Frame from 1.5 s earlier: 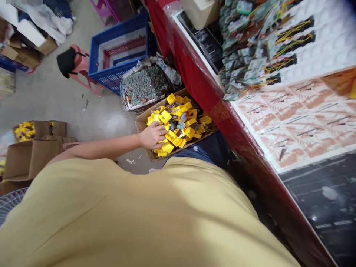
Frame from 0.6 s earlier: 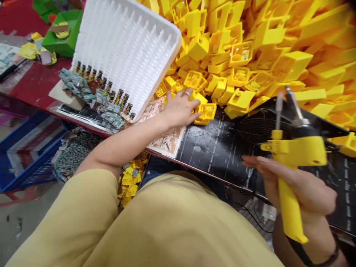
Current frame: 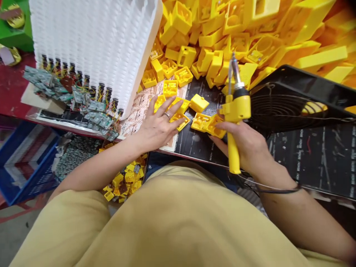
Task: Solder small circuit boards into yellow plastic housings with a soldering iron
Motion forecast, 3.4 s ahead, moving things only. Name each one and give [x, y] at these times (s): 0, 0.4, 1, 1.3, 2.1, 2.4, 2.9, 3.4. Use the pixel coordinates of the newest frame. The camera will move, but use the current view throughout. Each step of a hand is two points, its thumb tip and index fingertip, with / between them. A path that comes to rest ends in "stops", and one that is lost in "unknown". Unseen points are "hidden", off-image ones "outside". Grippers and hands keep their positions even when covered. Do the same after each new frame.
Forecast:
yellow soldering iron gun: [236, 109] [259, 131] [248, 129] [241, 122] [218, 125] [218, 125] stops
yellow plastic housing: [216, 127] [219, 144] [220, 147] [217, 142] [205, 147] stops
yellow plastic housing: [201, 122] [204, 125] [190, 135] [192, 143] [190, 144] [193, 144] stops
yellow plastic housing: [180, 121] [180, 121] [180, 121] [190, 124] [169, 132] [178, 141] stops
yellow plastic housing: [160, 103] [159, 104] [159, 104] [159, 104] [159, 104] [159, 104] [171, 120] [173, 119]
left hand: [178, 128]/[186, 119] [200, 132]/[204, 125] [190, 145]/[187, 126] [191, 143]/[193, 127] [169, 135]/[171, 126] [180, 136]/[178, 110] [158, 126]/[173, 109] [170, 125]/[170, 111]
right hand: [213, 135]/[216, 126] [219, 158]/[229, 145] [217, 158]/[221, 145] [208, 152]/[223, 135] [194, 154]/[198, 139] [198, 152]/[199, 139] [199, 149]/[202, 137] [198, 150]/[203, 137]

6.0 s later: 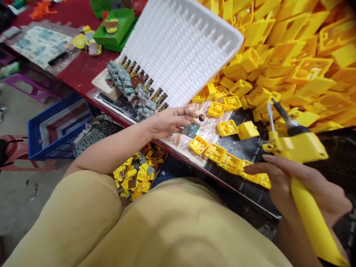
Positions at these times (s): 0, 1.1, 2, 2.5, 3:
yellow soldering iron gun: hidden [244, 135] [220, 129] [231, 150] [241, 172]
yellow plastic housing: [215, 154] [223, 154] [222, 159] stops
yellow plastic housing: [198, 145] [206, 145] stops
left hand: [190, 123]/[191, 115] [187, 140]/[183, 144] [191, 142]/[192, 142] [196, 140]/[197, 140] [194, 140]/[197, 140]

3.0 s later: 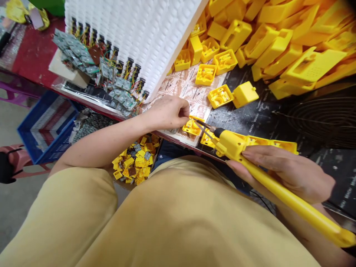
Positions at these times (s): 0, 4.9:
yellow soldering iron gun: [234, 146] [350, 113]
left hand: [181, 119]/[184, 119] [202, 77]/[208, 78]
right hand: [233, 163]/[235, 161] [262, 136]/[271, 122]

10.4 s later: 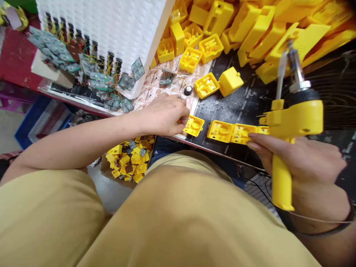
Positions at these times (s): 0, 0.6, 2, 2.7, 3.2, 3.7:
yellow soldering iron gun: [293, 121] [239, 112] [315, 62] [289, 86] [277, 112] [268, 156]
yellow plastic housing: [263, 133] [263, 133] [263, 133] [263, 133] [228, 130] [232, 132]
yellow plastic housing: [244, 134] [222, 134] [208, 123] [208, 125] [204, 124] [204, 124]
yellow plastic housing: [221, 131] [207, 126] [183, 121] [183, 121] [183, 121] hidden
yellow plastic housing: [194, 125] [179, 120] [167, 116] [167, 116] hidden hidden
small green circuit board with wires: [166, 78] [166, 78] [242, 96] [206, 88] [183, 83] [183, 83]
left hand: [179, 123]/[178, 125] [186, 121]/[190, 102] [190, 81]/[194, 78] [197, 99]/[192, 104] [193, 114]/[190, 115] [195, 122]/[190, 124]
right hand: [251, 144]/[247, 135] [207, 137]/[213, 124] [235, 102]/[261, 90] [209, 129]/[229, 108] [229, 140]/[233, 133] [256, 171]/[279, 143]

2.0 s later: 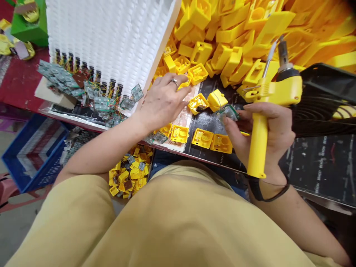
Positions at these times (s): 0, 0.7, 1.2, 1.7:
yellow soldering iron gun: [275, 92] [261, 108] [257, 127] [257, 165]
small green circuit board with wires: [229, 113] [198, 107] [178, 103] [178, 103]
left hand: [184, 102]/[187, 98] [191, 116]/[187, 121] [189, 129]/[186, 130] [191, 136]/[187, 137]
right hand: [223, 120]/[241, 111] [204, 142]/[219, 125] [223, 152]/[225, 146] [250, 179]/[263, 154]

